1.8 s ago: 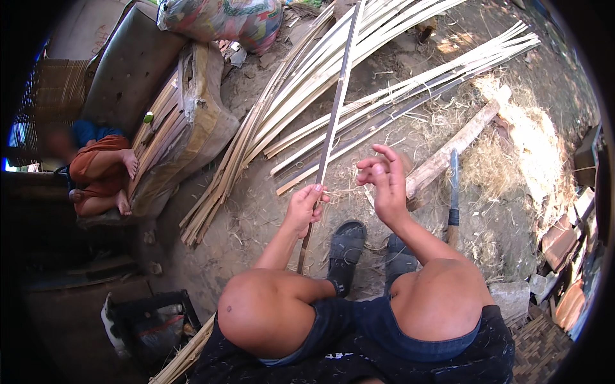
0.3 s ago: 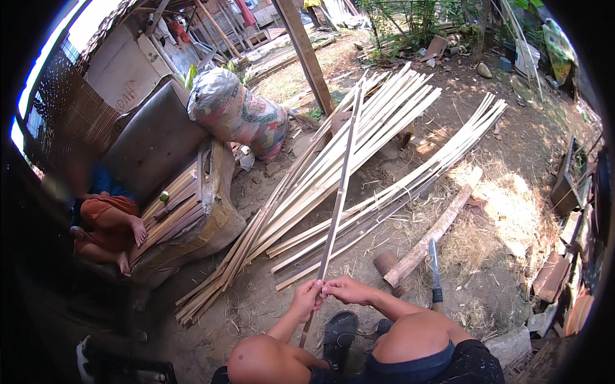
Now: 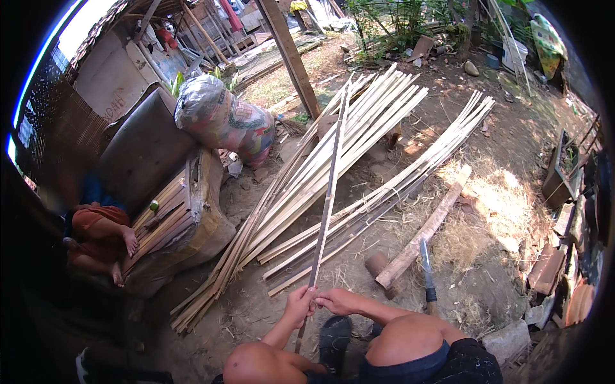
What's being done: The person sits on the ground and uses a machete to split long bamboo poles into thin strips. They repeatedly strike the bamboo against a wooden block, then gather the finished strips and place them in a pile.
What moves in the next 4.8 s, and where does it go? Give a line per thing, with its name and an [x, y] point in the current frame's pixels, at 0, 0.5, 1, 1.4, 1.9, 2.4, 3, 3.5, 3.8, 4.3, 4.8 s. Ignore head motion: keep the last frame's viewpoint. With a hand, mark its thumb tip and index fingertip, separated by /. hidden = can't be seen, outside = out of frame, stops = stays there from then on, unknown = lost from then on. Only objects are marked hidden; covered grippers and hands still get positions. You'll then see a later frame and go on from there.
bundle of dark-skinned bamboo strips: [332, 187] [332, 190] [331, 209] [334, 216] [334, 213] [334, 210] [334, 214] stops
thin bamboo fibre tie: [314, 300] [317, 286] [316, 288] [317, 286] [318, 289] [323, 284] [324, 288] [323, 288] [323, 287] [324, 283] [327, 284]
left hand: [313, 288]/[319, 289] [320, 288]/[321, 285] [317, 289]/[322, 288] [308, 280]/[310, 280] [314, 265]/[313, 264] [330, 246]/[326, 237] [331, 245]/[322, 236] [333, 245]/[320, 235] [333, 244]/[322, 236] [322, 258]/[325, 258] [317, 269]/[323, 273]
right hand: [317, 298]/[318, 300] [323, 284]/[328, 281] [317, 284]/[316, 283] [319, 286]/[320, 286] [320, 294]/[318, 291] [329, 285]/[327, 281] [332, 281]/[333, 278] [331, 281]/[332, 279] [331, 280]/[329, 276] [334, 276]/[330, 272] [332, 271]/[331, 267]

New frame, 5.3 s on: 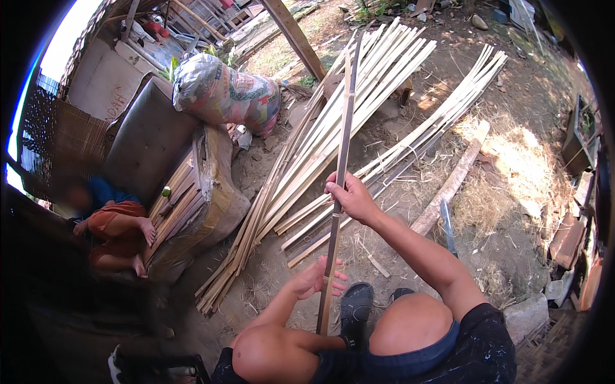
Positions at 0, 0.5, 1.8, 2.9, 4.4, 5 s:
bundle of dark-skinned bamboo strips: [344, 154] [281, 120] [410, 172] [393, 151] [381, 169] [381, 169]
machete: [450, 238] [450, 238] [462, 207] [466, 235] [413, 257] [387, 268]
left hand: [326, 252]/[339, 261] [260, 186]/[263, 199] [346, 234]/[339, 226] [333, 202]/[325, 194] [460, 199]/[454, 204] [458, 202]/[450, 206]
right hand: [331, 183]/[330, 182] [342, 154]/[346, 148] [463, 230]/[470, 217] [462, 246]/[464, 244] [423, 280]/[423, 278] [406, 292]/[406, 284]

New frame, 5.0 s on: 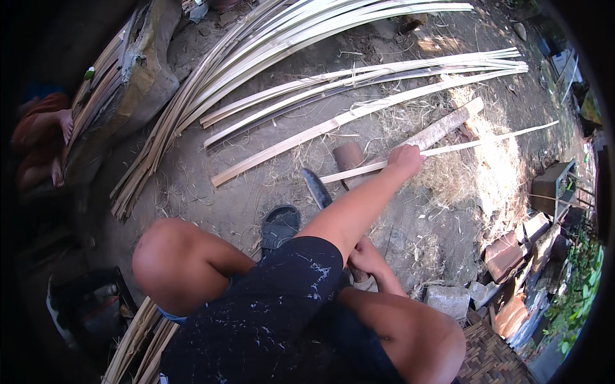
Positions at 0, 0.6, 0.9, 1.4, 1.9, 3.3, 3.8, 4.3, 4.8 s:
machete: [327, 204] [436, 188] [398, 188] [364, 191] [401, 195] [405, 190] [391, 187] [417, 188] [388, 187]
long pale bamboo strip: [447, 149] [456, 153] [433, 150] [418, 158] [378, 166] [334, 172] [329, 183] [332, 180] [303, 189]
left hand: [425, 157]/[414, 157] [342, 187]/[340, 198] [291, 190]/[289, 202] [267, 203]/[261, 212] [227, 210]/[223, 217] [243, 208]/[237, 219] [269, 201]/[266, 211] [273, 200]/[265, 210] [244, 210]/[238, 221]
right hand: [341, 237]/[343, 226] [428, 216]/[443, 199] [387, 215]/[396, 204] [393, 211]/[400, 200] [401, 216]/[410, 207] [403, 210]/[409, 201] [391, 208]/[397, 199] [414, 205]/[420, 198] [403, 208]/[410, 199]

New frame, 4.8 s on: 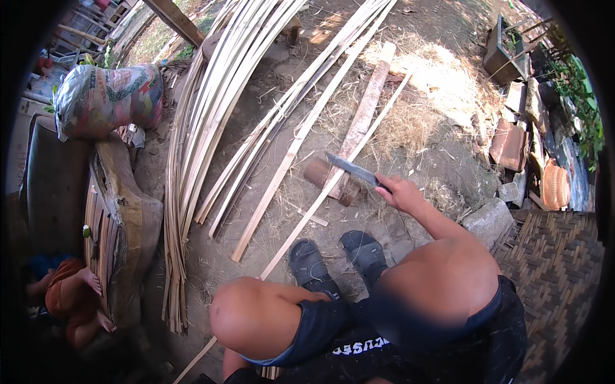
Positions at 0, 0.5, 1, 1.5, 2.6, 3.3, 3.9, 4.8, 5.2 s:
machete: [361, 175] [378, 162] [365, 166] [341, 200] [332, 215] [358, 175] [394, 162] [375, 178] [329, 238]
long pale bamboo strip: [303, 223] [295, 221] [288, 239] [285, 239] [280, 246] [284, 251] [215, 219] [203, 82] hidden
long pale bamboo strip: [300, 139] [300, 139] [300, 139] [300, 139] [300, 139] [300, 139] [300, 139] [300, 139] [360, 99]
left hand: [267, 268]/[269, 279] [274, 250]/[274, 258] [271, 257]/[273, 269] [283, 236]/[286, 249] [301, 224]/[297, 225] [298, 233]/[300, 238] [231, 194]/[225, 189] [186, 141]/[186, 144] [337, 131]/[337, 139]
right hand: [384, 181]/[386, 170] [380, 184]/[382, 171] [377, 181]/[380, 170] [367, 203]/[368, 191] [361, 219]/[359, 205] [376, 189]/[378, 180] [399, 179]/[401, 170] [377, 206]/[385, 189] [356, 247]/[348, 230]

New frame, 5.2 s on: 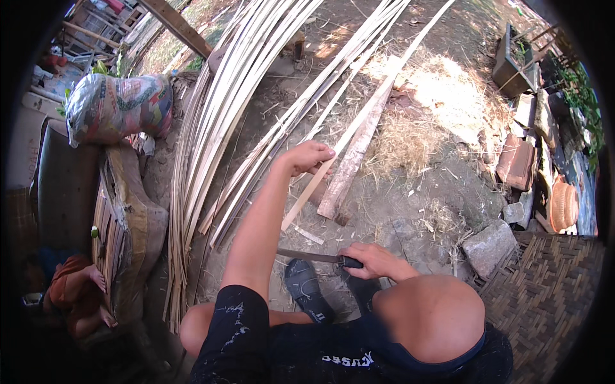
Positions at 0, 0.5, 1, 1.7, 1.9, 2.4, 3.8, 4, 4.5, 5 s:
machete: [322, 258] [343, 225] [362, 194] [365, 210] [348, 216] [329, 243] [342, 224] [412, 174] [359, 196] [337, 223]
long pale bamboo strip: [360, 118] [398, 133] [391, 130] [388, 136] [386, 134] [390, 132] [382, 144] [375, 148] [380, 138] [371, 148]
left hand: [335, 152]/[335, 160] [380, 153]/[379, 151] [379, 150]/[381, 148] [354, 151]/[349, 150] [363, 162]/[362, 158] [369, 161]/[371, 155] [297, 240]/[300, 245] [287, 247]/[288, 251] [298, 240]/[299, 251] [287, 237]/[295, 249]
right hand: [348, 268]/[342, 251] [367, 253]/[363, 253] [373, 225]/[373, 227] [370, 225]/[371, 228] [357, 232]/[358, 235] [356, 261]/[356, 262] [377, 219]/[380, 205] [405, 192]/[410, 184] [374, 216]/[377, 205] [357, 240]/[358, 227]

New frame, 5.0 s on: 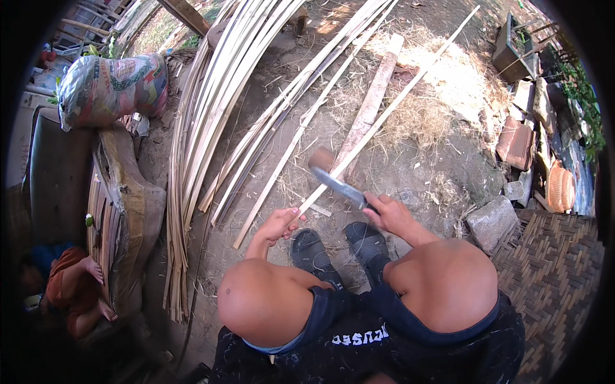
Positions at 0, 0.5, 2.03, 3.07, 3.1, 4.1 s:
machete: [347, 192] [375, 166] [382, 157] [354, 180] [361, 175] [384, 112]
long pale bamboo strip: [384, 115] [377, 131] [362, 142] [335, 167] [334, 170] [342, 133]
left hand: [296, 209]/[303, 221] [285, 233]/[286, 244] [292, 234]/[295, 242] [264, 263]/[261, 274] [262, 267]/[259, 278] [335, 165]/[332, 161]
right hand: [368, 210]/[368, 196] [388, 184]/[391, 173] [394, 178]/[397, 169] [373, 200]/[374, 183] [375, 195]/[377, 178] [367, 123]/[371, 121]

